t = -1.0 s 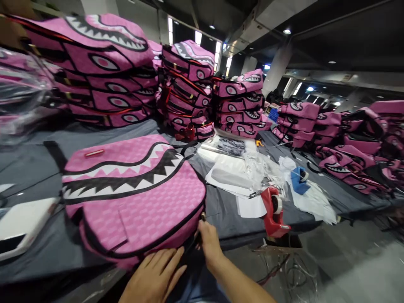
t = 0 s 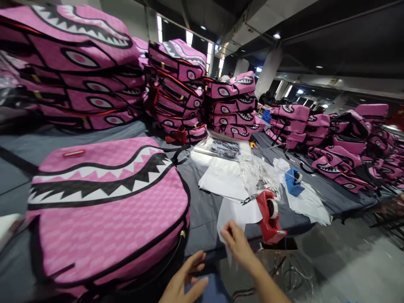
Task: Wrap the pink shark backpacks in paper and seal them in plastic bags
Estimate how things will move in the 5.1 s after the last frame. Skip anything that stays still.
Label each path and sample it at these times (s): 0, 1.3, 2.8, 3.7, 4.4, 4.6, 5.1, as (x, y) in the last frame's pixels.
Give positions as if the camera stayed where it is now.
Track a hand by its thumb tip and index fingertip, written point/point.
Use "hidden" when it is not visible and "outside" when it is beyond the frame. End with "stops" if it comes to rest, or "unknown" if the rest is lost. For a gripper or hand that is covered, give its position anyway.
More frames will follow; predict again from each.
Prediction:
pink shark backpack: (110, 215) (110, 215) (114, 212) (126, 212) (101, 208) (97, 199) (100, 200)
thin white paper sheet: (230, 224) outside (152, 278) (148, 285) outside outside hidden
right hand: (222, 230)/(223, 236) (161, 268)/(152, 269) (170, 236)/(185, 227) (177, 254)/(183, 251) (159, 264)/(165, 245) (149, 255)/(161, 231) (161, 214)/(148, 224)

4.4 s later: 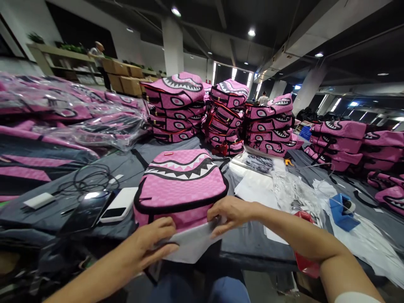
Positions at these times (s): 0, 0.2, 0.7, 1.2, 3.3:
thin white paper sheet: (191, 242) (193, 229) (195, 207) (193, 217) (204, 249)
left hand: (179, 244)/(174, 249) (175, 234)/(178, 229) (167, 208)/(180, 203) (159, 217)/(177, 213) (189, 259)/(186, 270)
right hand: (209, 239)/(213, 227) (205, 229)/(213, 215) (216, 201)/(210, 204) (210, 219)/(207, 213) (211, 237)/(210, 243)

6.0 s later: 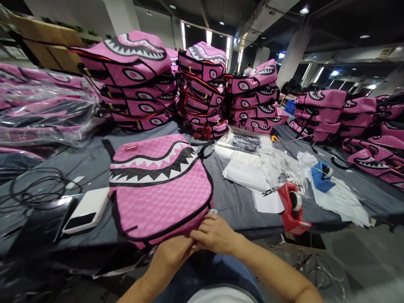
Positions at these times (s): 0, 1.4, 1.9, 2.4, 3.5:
pink shark backpack: (162, 189) hidden hidden (180, 185) (176, 184)
thin white paper sheet: (203, 226) hidden hidden (210, 220) (214, 217)
right hand: (193, 245)/(197, 239) (272, 223)/(269, 218) (303, 219)/(303, 226) (247, 232)/(244, 241) (211, 231)/(212, 237)

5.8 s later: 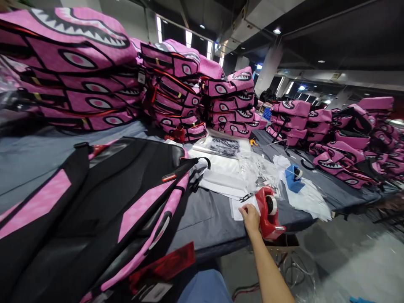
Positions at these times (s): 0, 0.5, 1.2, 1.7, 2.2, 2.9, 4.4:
thin white paper sheet: (243, 208) (232, 217) (194, 271) (179, 277) (149, 299) outside outside
red hang tag: hidden hidden hidden (136, 289) outside outside hidden
right hand: (241, 208)/(242, 211) (231, 216)/(231, 217) (201, 239)/(203, 246) (187, 246)/(183, 258) (136, 265)/(158, 264) (129, 280)/(139, 279) (115, 285)/(120, 288)

